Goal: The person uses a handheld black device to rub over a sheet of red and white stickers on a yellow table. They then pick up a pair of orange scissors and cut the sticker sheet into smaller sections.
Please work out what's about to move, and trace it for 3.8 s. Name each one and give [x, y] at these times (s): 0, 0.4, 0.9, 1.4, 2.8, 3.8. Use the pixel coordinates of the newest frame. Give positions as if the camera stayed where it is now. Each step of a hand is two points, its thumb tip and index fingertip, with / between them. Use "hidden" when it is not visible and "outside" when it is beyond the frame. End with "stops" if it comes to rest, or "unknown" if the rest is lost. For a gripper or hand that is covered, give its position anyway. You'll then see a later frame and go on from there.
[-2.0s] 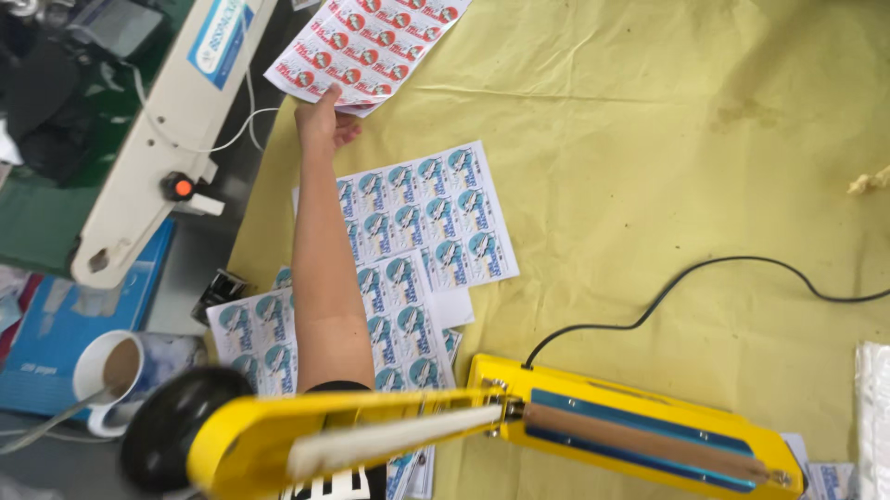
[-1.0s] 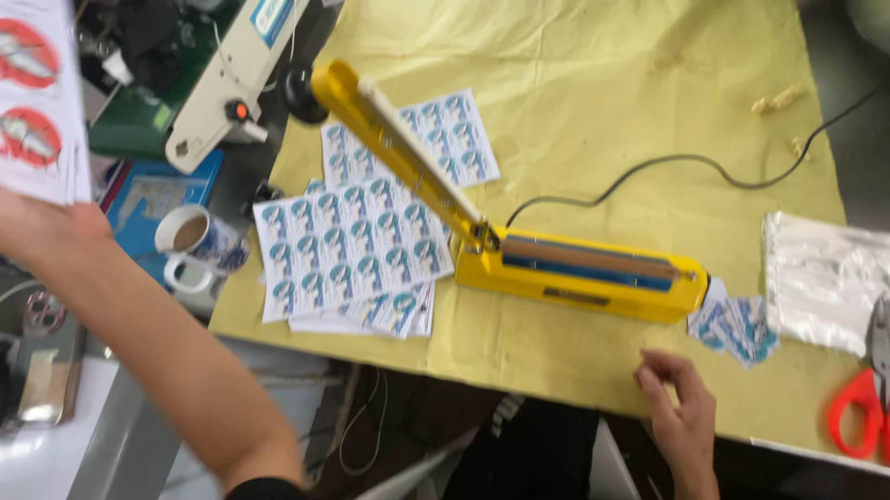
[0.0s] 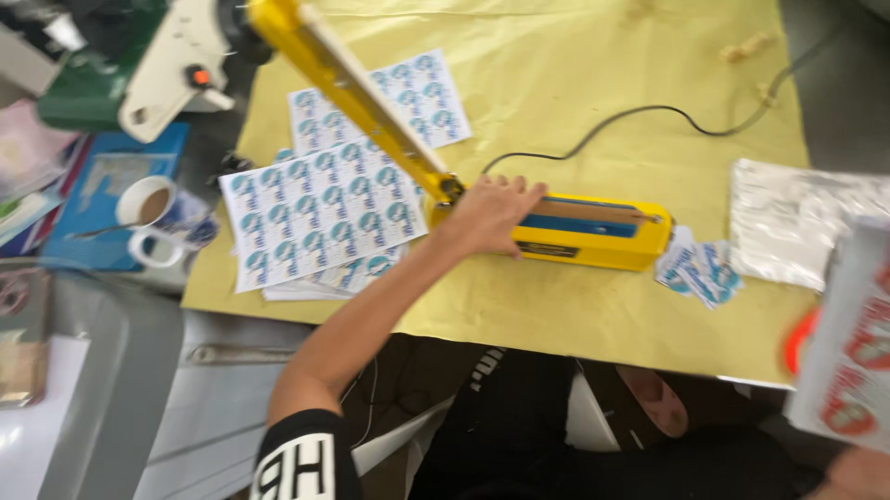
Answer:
stack of red and white sticker sheets: [630, 254] [859, 348] [865, 358] [654, 338] [547, 227] [547, 227]
yellow heat sealer: [553, 232] [553, 237] [609, 97] [619, 103] stops
black self-inking stamp: [232, 168] [232, 168] [232, 168] [232, 168] [443, 135] [721, 301]
blue and white coffee mug: [167, 212] [167, 212] [167, 212] [167, 212] [167, 212] [204, 179]
left hand: [520, 261]/[542, 189] [522, 259]/[555, 194] [578, 126]/[613, 58] [438, 204]/[513, 132] [413, 144]/[409, 125] [148, 178]/[161, 188]

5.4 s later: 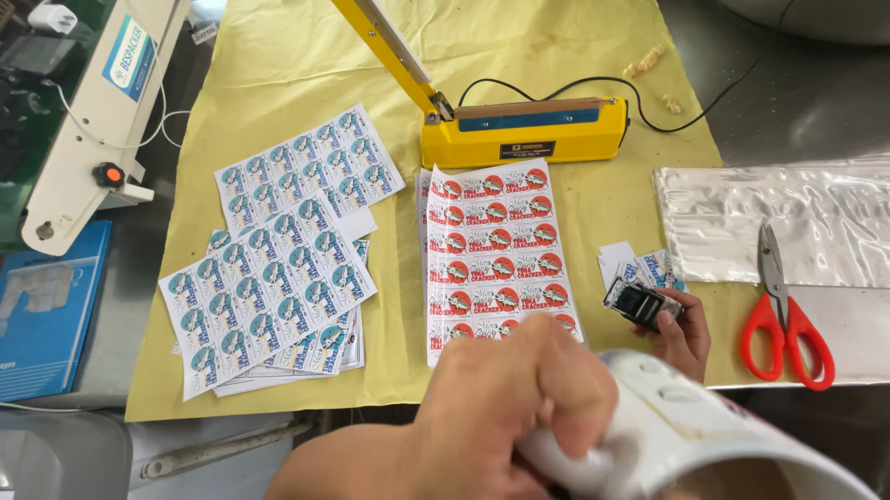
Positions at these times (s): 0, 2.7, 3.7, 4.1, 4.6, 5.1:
stack of red and white sticker sheets: [498, 257] [498, 257] [498, 257] [498, 257] [498, 257] [524, 228]
black self-inking stamp: [640, 303] [640, 303] [646, 283] [644, 276] [650, 256] [643, 256]
blue and white coffee mug: [702, 437] hidden [103, 313] [114, 312] [98, 323] [98, 323]
right hand: [664, 312]/[662, 292] [669, 308]/[670, 298] [678, 292]/[680, 282] [669, 300]/[684, 281] [673, 247]/[683, 240] [566, 268]/[586, 229]

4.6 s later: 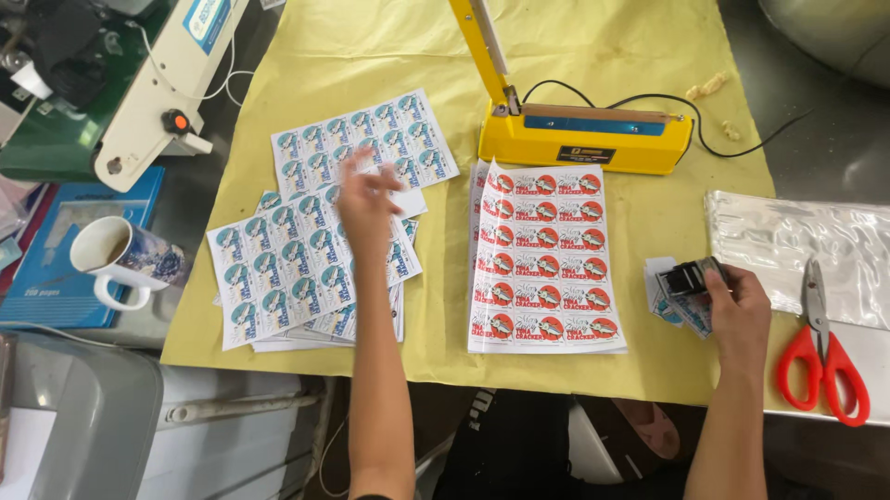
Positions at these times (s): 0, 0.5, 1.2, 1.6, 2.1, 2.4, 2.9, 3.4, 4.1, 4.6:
stack of red and white sticker sheets: [542, 257] [570, 230] [553, 236] [555, 255] stops
black self-inking stamp: [691, 278] [689, 276] [684, 274] [692, 275] [581, 282] [593, 292] [690, 243] [682, 242] [717, 288] [717, 269]
left hand: [389, 177]/[370, 165] [477, 248]/[473, 235] [491, 244]/[479, 232] [458, 254]/[454, 241] [482, 337]/[485, 266] stops
right hand: [711, 273]/[721, 266] [606, 277]/[632, 240] [698, 295]/[712, 257] [706, 301]/[729, 261] [605, 299]/[609, 264] [627, 307]/[627, 275] [710, 258]/[713, 227] [693, 263]/[691, 231] [732, 313]/[740, 269] [725, 288]/[746, 258]

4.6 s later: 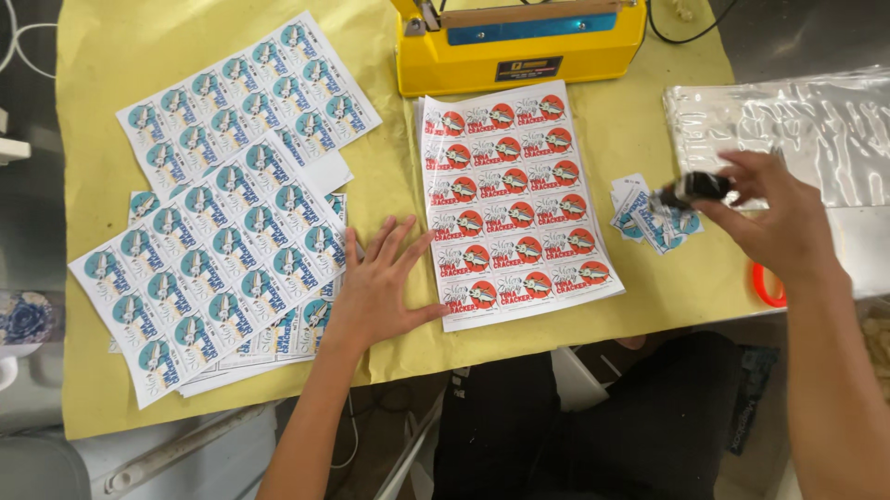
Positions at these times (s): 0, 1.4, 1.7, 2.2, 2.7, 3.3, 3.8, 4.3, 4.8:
black self-inking stamp: [691, 190] [476, 301] [473, 303] [475, 281] [461, 267] [461, 229] [459, 221] [453, 197] [453, 162]
right hand: [700, 210]/[721, 171] [502, 315]/[472, 283] [499, 318]/[471, 287] [501, 294]/[478, 264] [484, 282]/[464, 252] [480, 239]/[465, 210] [481, 228]/[464, 198] [472, 206]/[456, 178] [471, 166]/[457, 138]

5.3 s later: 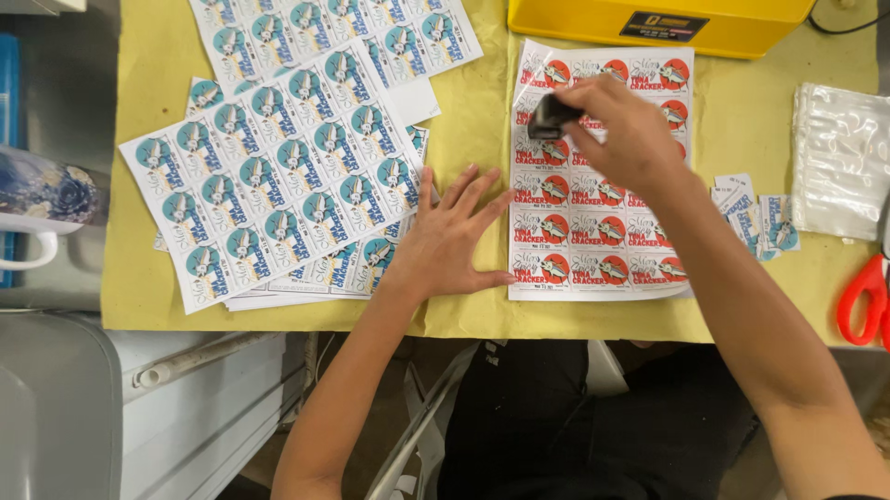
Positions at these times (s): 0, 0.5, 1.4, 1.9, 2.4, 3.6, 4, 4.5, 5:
black self-inking stamp: [552, 117] [556, 70] [616, 74] [684, 46] [674, 71] [673, 97] [677, 116] [621, 156] [631, 149]
right hand: [572, 123]/[567, 89] [573, 80]/[568, 38] [634, 83]/[635, 44] [704, 61]/[708, 25] [691, 83]/[693, 45] [684, 118]/[693, 82] [694, 129]/[700, 93] [638, 169]/[642, 131] [650, 164]/[653, 128]

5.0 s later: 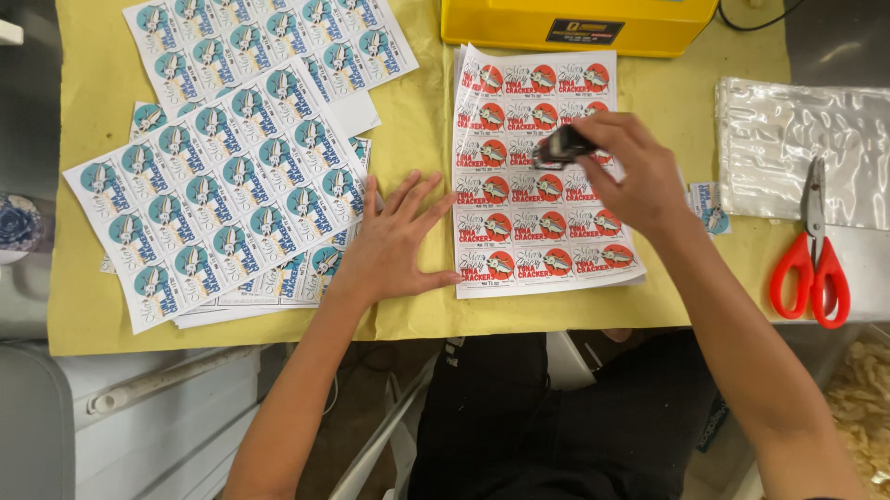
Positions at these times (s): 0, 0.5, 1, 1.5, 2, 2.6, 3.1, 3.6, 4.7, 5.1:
black self-inking stamp: [562, 147] [603, 154] [548, 198] [571, 183] [601, 195] [549, 237] [608, 224] [607, 232] [615, 266] [608, 278]
right hand: [580, 160]/[578, 127] [618, 169]/[617, 135] [568, 212]/[562, 177] [591, 201]/[590, 168] [617, 210]/[617, 178] [566, 253]/[556, 218] [626, 236]/[625, 204] [619, 246]/[620, 214] [636, 276]/[634, 246] [629, 289]/[623, 262]

